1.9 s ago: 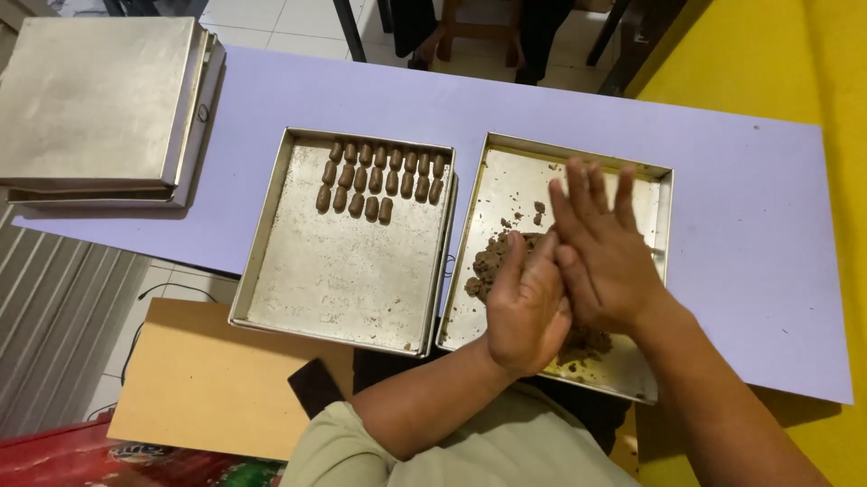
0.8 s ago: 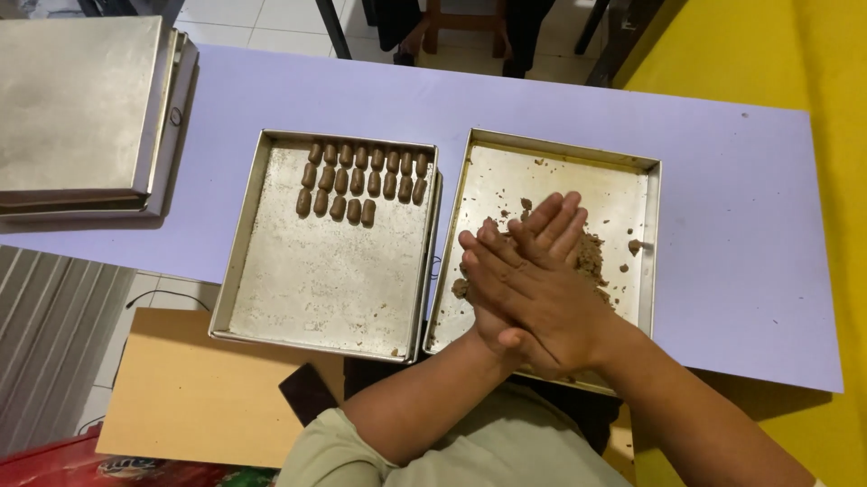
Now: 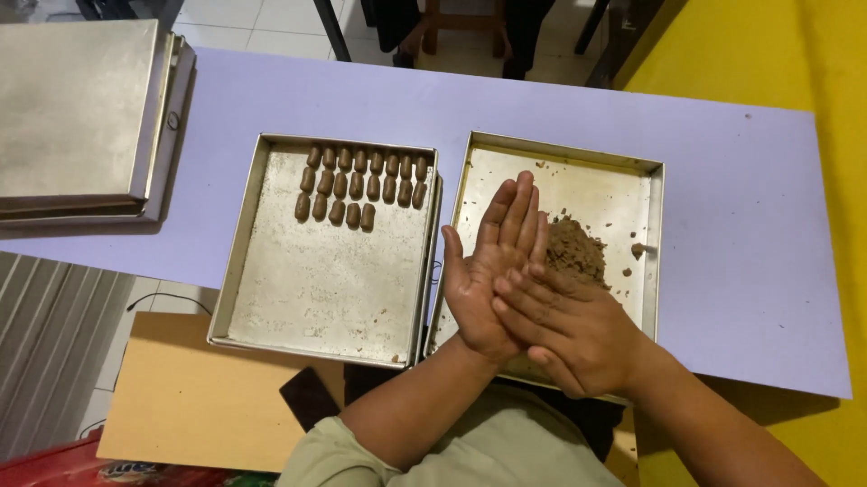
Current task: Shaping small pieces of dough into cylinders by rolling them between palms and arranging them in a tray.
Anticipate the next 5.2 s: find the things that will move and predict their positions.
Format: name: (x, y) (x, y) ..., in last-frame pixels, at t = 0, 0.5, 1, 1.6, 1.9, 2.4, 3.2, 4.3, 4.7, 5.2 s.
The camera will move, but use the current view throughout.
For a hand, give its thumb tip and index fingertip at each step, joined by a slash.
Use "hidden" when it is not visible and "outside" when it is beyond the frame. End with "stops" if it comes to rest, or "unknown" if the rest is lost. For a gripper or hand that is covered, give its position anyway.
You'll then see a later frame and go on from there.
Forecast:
left hand: (446, 229)/(511, 182) (438, 231)/(509, 181) (441, 232)/(512, 187) (455, 230)/(528, 195) (452, 231)/(526, 195) (441, 231)/(517, 186) (439, 232)/(513, 187) (436, 226)/(504, 188) (448, 228)/(518, 192) (451, 229)/(521, 192)
right hand: (531, 350)/(497, 304) (528, 337)/(489, 295) (537, 318)/(504, 271) (534, 320)/(508, 260) (536, 309)/(512, 252) (520, 330)/(495, 274) (521, 350)/(488, 293) (555, 312)/(524, 269) (529, 347)/(502, 292) (522, 333)/(502, 281)

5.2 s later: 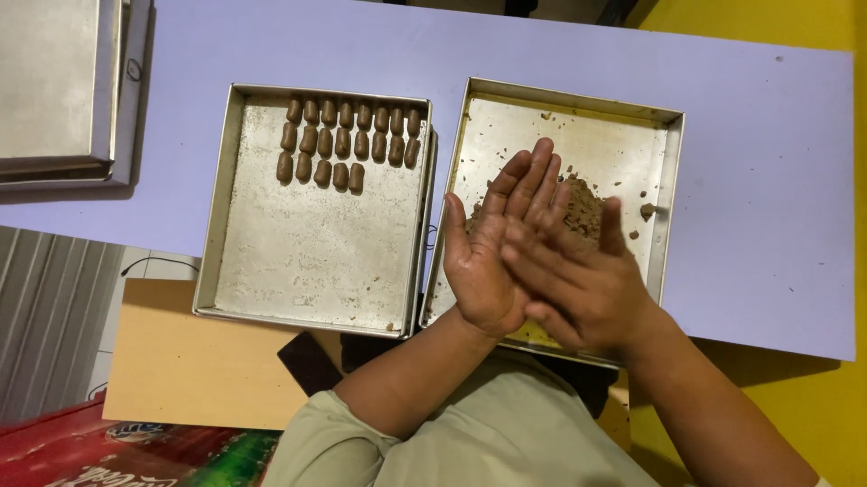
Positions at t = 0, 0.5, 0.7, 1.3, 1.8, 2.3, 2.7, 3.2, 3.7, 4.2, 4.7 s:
brown dough cylinder: (515, 249) (519, 253) (527, 257) (533, 265) hidden hidden hidden (537, 270) (544, 240) (375, 178) (364, 179)
left hand: (447, 195)/(526, 153) (454, 183)/(538, 155) (466, 180)/(559, 158) (481, 177)/(573, 158) (459, 182)/(538, 150) (462, 188)/(533, 164) (450, 191)/(526, 159) (503, 187)/(580, 184) (484, 270)/(484, 221) (472, 333)/(477, 332) (447, 329)/(456, 328)
right hand: (523, 306)/(503, 251) (540, 272)/(525, 215) (544, 279)/(522, 225) (540, 287)/(515, 236) (520, 318)/(496, 244) (538, 298)/(523, 234) (517, 333)/(495, 271) (540, 295)/(526, 236) (536, 259)/(542, 210) (375, 199)/(382, 162) (357, 201)/(374, 165)

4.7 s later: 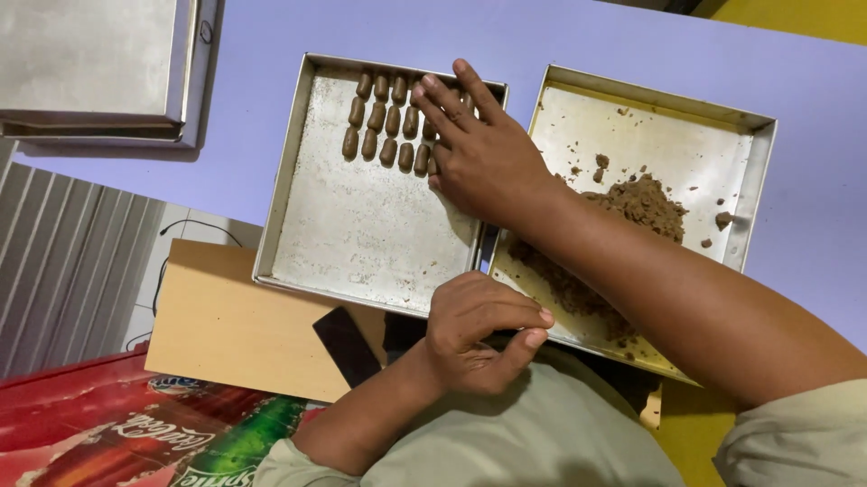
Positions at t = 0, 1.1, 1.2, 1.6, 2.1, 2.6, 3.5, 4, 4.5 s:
brown dough cylinder: hidden hidden hidden hidden hidden (693, 142) (636, 146) hidden hidden
left hand: (538, 325)/(545, 324) (679, 332)/(683, 331) (703, 327)/(710, 324) (710, 312)/(710, 315) (709, 315)/(709, 316) (698, 297)/(698, 300) (694, 297)/(701, 295) (684, 273)/(685, 275) (648, 252)/(648, 258)
right hand: (424, 185)/(443, 150) (689, 223)/(660, 180) (697, 223)/(650, 169) (691, 234)/(641, 182) (683, 220)/(658, 195) (697, 147)/(685, 115) (628, 157)/(628, 143) (665, 132)/(660, 123) (736, 198)/(726, 196)

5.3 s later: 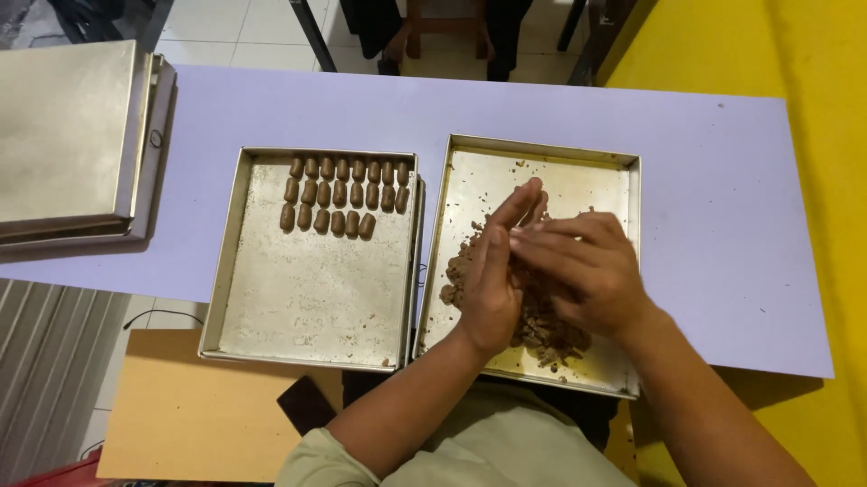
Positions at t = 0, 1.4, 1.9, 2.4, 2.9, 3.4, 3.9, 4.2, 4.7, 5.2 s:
left hand: (502, 233)/(532, 190) (521, 236)/(522, 202) (472, 256)/(521, 199) (484, 267)/(536, 227) (505, 278)/(547, 243) (498, 258)/(535, 235) (463, 235)/(528, 202) (466, 323)/(433, 248) (425, 220)/(471, 181) (425, 228)/(497, 178)
right hand: (527, 258)/(509, 244) (523, 228)/(508, 196) (479, 287)/(439, 217) (483, 292)/(440, 227) (487, 295)/(442, 225) (491, 286)/(446, 225) (480, 270)/(447, 209) (486, 285)/(450, 215) (495, 344)/(460, 284) (519, 300)/(494, 251)

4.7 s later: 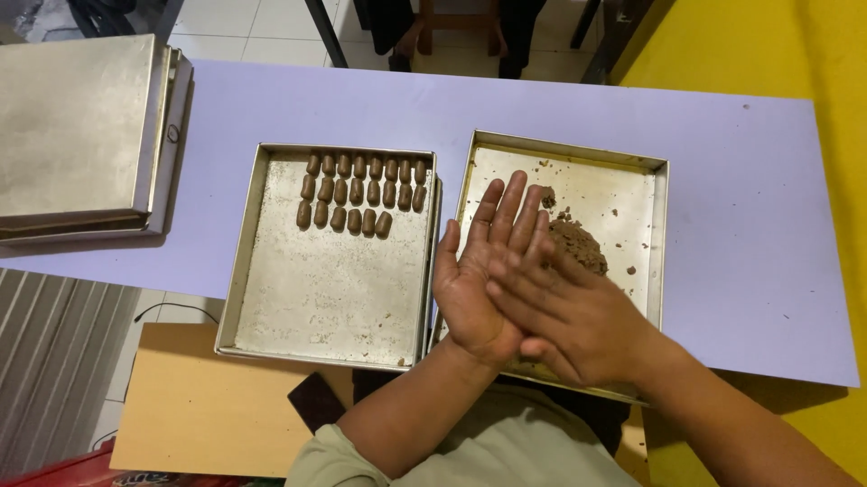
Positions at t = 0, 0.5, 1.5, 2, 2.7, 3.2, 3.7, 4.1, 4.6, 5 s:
brown dough cylinder: hidden hidden hidden hidden (541, 264) (494, 220) (399, 226) stops
left hand: (451, 222)/(499, 183) (452, 230)/(527, 180) (463, 223)/(535, 178) (463, 217)/(534, 178) (489, 207)/(564, 199) (442, 322)/(500, 288) (386, 406)/(468, 376) (377, 403)/(456, 374) (385, 391)/(461, 372) (395, 383)/(466, 369)
right hand: (523, 350)/(486, 288) (547, 306)/(522, 255) (538, 347)/(510, 296) (543, 311)/(517, 262) (558, 287)/(530, 233) (493, 247)/(493, 202) (394, 243)/(407, 215) (393, 244)/(412, 213) (371, 246)/(398, 214) (379, 242)/(400, 215)

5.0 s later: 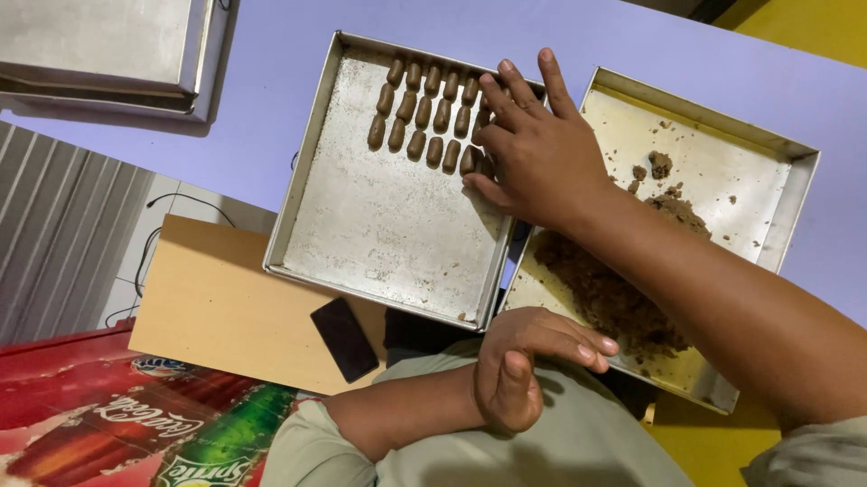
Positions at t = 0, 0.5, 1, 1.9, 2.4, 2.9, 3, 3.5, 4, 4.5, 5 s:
small crumbly dough lump: (660, 164) (677, 155) hidden hidden hidden hidden hidden hidden hidden hidden hidden
pinch of brown dough: hidden hidden hidden hidden hidden (714, 216) (713, 211) (703, 176) (691, 150) (761, 186) hidden
left hand: (512, 358)/(589, 357) (577, 350)/(645, 360) (618, 324)/(668, 331) (610, 286)/(684, 312) (647, 294)/(701, 313) (649, 292)/(692, 310) (647, 289)/(692, 308) (613, 281)/(663, 306) (604, 279)/(658, 303) (686, 218)/(721, 173) (671, 184)/(755, 157)
right hand: (466, 181)/(494, 154) (679, 151)/(658, 128) (674, 183)/(651, 184) (730, 213)/(709, 200) (716, 228)/(700, 212) (714, 230)/(705, 202) (716, 230)/(713, 191) (716, 182)/(704, 161) (692, 163)/(694, 137) (765, 194)/(769, 146) (730, 222)/(724, 135)

